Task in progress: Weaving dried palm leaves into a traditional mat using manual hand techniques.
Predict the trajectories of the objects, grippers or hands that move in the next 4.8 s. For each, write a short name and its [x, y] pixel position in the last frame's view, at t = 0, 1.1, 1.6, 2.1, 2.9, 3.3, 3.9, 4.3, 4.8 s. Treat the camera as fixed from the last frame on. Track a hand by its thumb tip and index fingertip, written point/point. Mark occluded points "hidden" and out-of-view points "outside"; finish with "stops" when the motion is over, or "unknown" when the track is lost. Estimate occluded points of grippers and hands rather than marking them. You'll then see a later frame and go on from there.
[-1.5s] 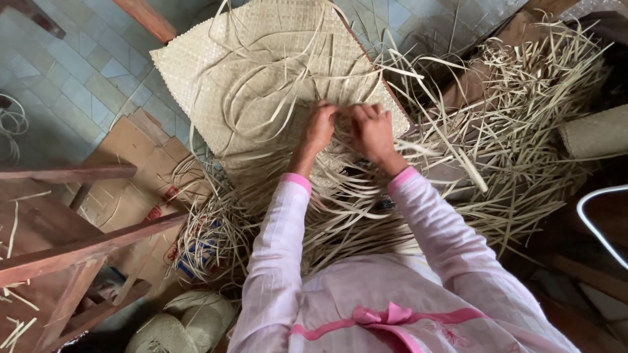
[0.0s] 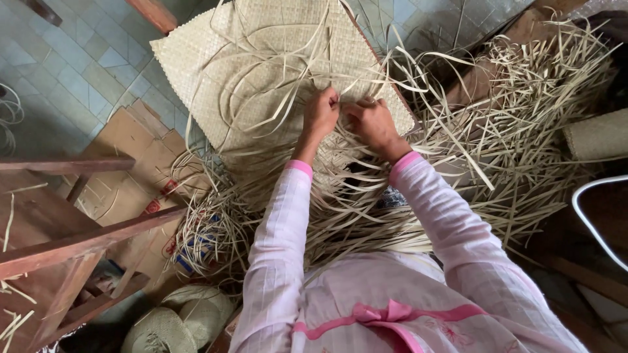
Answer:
long dried palm strip: hidden hidden hidden hidden hidden hidden [351, 109] [386, 89] [443, 162]
left hand: [339, 104]/[337, 102] [339, 110]/[340, 111] [340, 104]/[338, 107] [341, 109]/[339, 109] [334, 94]/[336, 91] [339, 103]/[340, 104] [343, 119]/[344, 118] [334, 134]/[346, 126] [337, 133]/[344, 130]
right hand: [346, 119]/[343, 114] [350, 129]/[340, 123] [350, 130]/[343, 126] [349, 128]/[344, 127] [354, 129]/[342, 122] [352, 126]/[344, 120] [350, 125]/[346, 121] [371, 105]/[370, 92] unknown

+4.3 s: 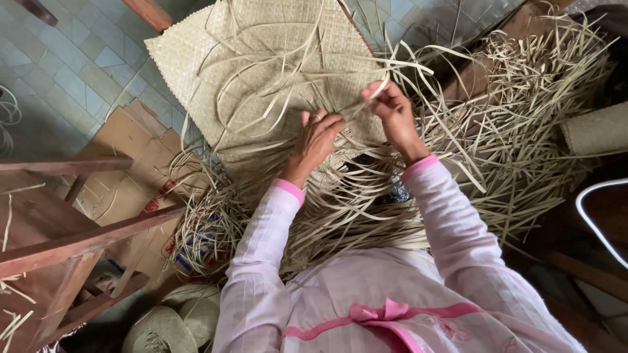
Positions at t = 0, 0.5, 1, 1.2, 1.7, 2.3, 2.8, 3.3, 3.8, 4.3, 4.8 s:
long dried palm strip: [383, 86] [441, 159] [491, 222] [563, 216] [449, 168] [509, 173] [547, 134] [381, 180] hidden hidden hidden
left hand: [331, 133]/[344, 125] [334, 131]/[341, 129] [338, 132]/[348, 123] [336, 134]/[343, 122] [417, 189]/[426, 188] [275, 159]/[282, 154] [415, 237]/[416, 236] [340, 107]/[340, 108] [341, 113]/[343, 115] [337, 113]/[341, 110] [336, 105]/[338, 105]

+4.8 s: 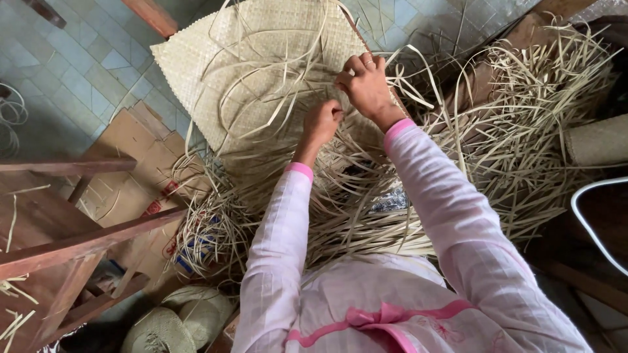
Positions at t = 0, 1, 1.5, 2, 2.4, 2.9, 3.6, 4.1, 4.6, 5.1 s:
left hand: [339, 113]/[341, 112] [341, 111]/[337, 108] [343, 113]/[344, 108] [349, 107]/[351, 113] [343, 109]/[346, 109] [343, 112]/[342, 106] [343, 109]/[344, 108] [351, 111]/[350, 111] [350, 94]/[346, 104] [343, 105]/[341, 103]
right hand: [335, 87]/[338, 77] [339, 140]/[339, 137] [343, 137]/[342, 130] [343, 141]/[343, 130] [343, 141]/[344, 125] [345, 143]/[342, 124] [345, 135]/[347, 133] [344, 138]/[343, 128] stops

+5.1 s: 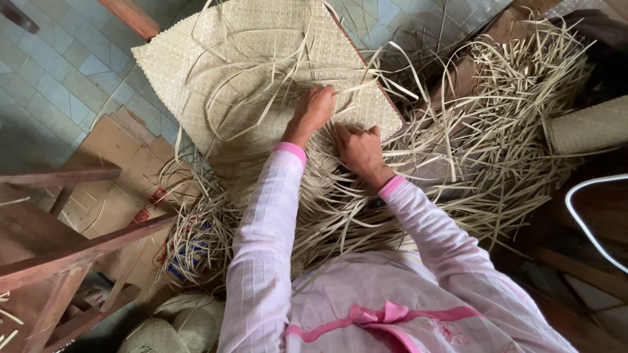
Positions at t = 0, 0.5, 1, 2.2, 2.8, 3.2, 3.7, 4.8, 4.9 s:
left hand: [331, 104]/[330, 102] [330, 106]/[328, 102] [330, 102]/[328, 100] [322, 97]/[330, 88] [334, 110]/[335, 109] [334, 103]/[333, 105] [324, 123]/[333, 118] [357, 154]/[339, 125] [356, 155]/[336, 126]
right hand: [336, 135]/[335, 126] [341, 138]/[334, 120] [334, 135]/[332, 123] [337, 137]/[330, 119] [338, 146]/[332, 135] [338, 147]/[333, 134] [347, 166]/[350, 140] [367, 175]/[366, 156] [370, 173]/[369, 155]

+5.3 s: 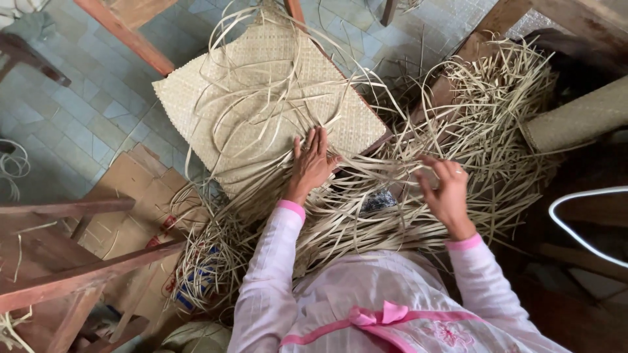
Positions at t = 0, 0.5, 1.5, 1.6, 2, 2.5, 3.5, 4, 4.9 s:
long dried palm strip: hidden hidden hidden hidden hidden [381, 249] [406, 232] [371, 187] [405, 230]
left hand: [344, 152]/[323, 128] [339, 136]/[316, 114] [375, 255]/[370, 255] [375, 254]/[370, 254] [367, 245]/[370, 238] [336, 206]/[333, 191] [368, 246]/[374, 246] [363, 204]/[372, 200] [267, 318]/[276, 321]
right hand: [417, 173]/[420, 159] [470, 194]/[473, 194] [380, 251]/[380, 249] [381, 251]/[380, 249] [401, 232]/[403, 220] [380, 252]/[378, 247] [446, 237]/[443, 239] [400, 207]/[390, 201] [527, 152]/[527, 144]

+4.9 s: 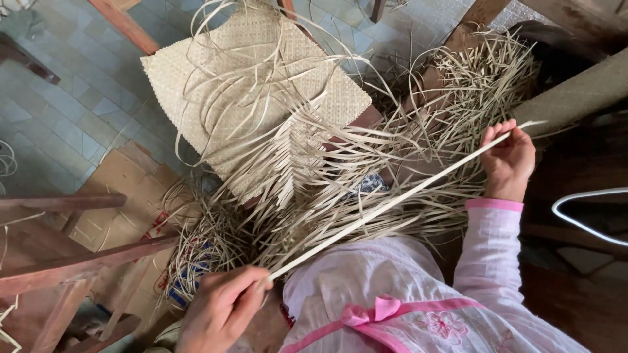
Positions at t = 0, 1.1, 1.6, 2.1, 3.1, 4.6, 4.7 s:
long dried palm strip: [397, 201] [401, 171] [371, 160] [429, 152] [374, 199] [491, 171] [485, 179]
left hand: [262, 281]/[272, 285] [325, 219]/[331, 224] [345, 196]/[352, 197] [338, 218]/[340, 233] [371, 198]/[382, 193] [371, 218]/[375, 219] [377, 215]/[381, 216]
right hand: [514, 130]/[513, 121] [465, 135]/[468, 137] [396, 166]/[387, 167] [528, 80]/[510, 91] [369, 204]/[376, 211] [470, 190]/[468, 200] [453, 204]/[449, 218]

